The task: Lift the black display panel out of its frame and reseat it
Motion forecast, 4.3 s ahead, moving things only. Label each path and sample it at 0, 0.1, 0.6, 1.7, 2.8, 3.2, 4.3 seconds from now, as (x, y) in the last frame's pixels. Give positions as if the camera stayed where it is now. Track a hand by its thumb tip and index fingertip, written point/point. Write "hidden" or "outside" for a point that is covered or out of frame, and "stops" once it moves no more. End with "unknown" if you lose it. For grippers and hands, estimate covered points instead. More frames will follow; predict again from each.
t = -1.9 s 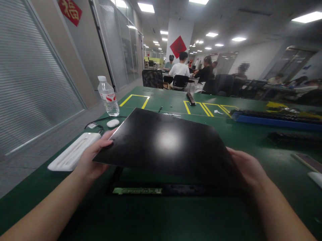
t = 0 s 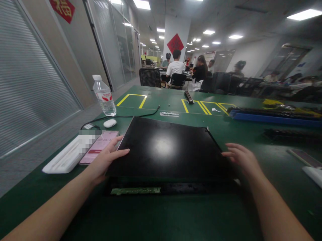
right hand: (227, 148)/(226, 146) (227, 148)/(226, 146) (227, 149)/(225, 147) (224, 152)/(221, 151) stops

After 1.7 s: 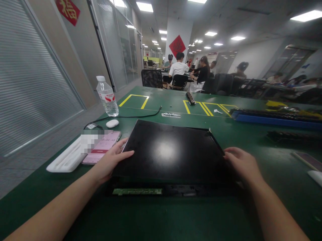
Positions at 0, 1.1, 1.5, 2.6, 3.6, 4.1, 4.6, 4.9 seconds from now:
left hand: (139, 152)/(136, 139) (140, 153)/(136, 140) (139, 153)/(135, 139) (136, 151)/(134, 140) (134, 157)/(134, 148) (134, 158)/(134, 149) (134, 158)/(133, 149) (135, 158)/(133, 146)

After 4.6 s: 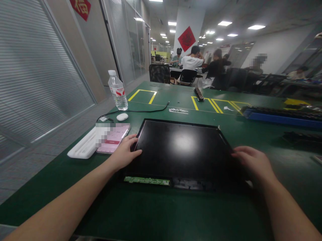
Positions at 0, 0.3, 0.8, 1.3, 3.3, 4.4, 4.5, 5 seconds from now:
left hand: (142, 150)/(141, 142) (144, 150)/(142, 139) (138, 169)/(150, 151) (133, 172)/(151, 155) (135, 150)/(144, 143) (140, 141)/(142, 132) (142, 141)/(142, 133) (147, 148)/(147, 135)

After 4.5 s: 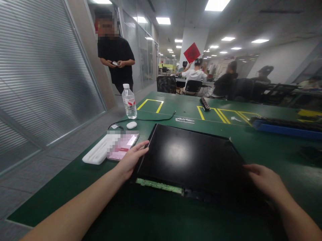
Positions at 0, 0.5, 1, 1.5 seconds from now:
left hand: (150, 150)/(150, 141) (156, 157)/(155, 144) (155, 154)/(155, 140) (155, 152)/(153, 139)

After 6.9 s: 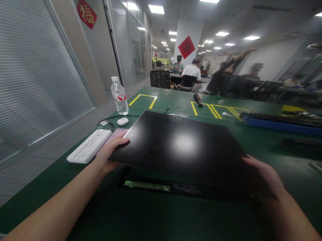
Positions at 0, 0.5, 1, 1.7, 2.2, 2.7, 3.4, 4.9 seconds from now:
black display panel: (185, 145) (175, 142) (177, 144) (178, 149) stops
left hand: (132, 138)/(139, 131) (133, 136)/(135, 126) (140, 142)/(140, 132) (144, 151)/(142, 139) (148, 150)/(145, 141) (148, 149)/(146, 141) (146, 150)/(146, 139) (146, 146)/(144, 139)
right hand: (238, 160)/(233, 151) (239, 155)/(233, 146) (241, 152)/(236, 149) (241, 152)/(238, 152) (236, 153)/(235, 154) (235, 155)/(234, 158) (233, 157)/(234, 157) (232, 157)/(234, 154)

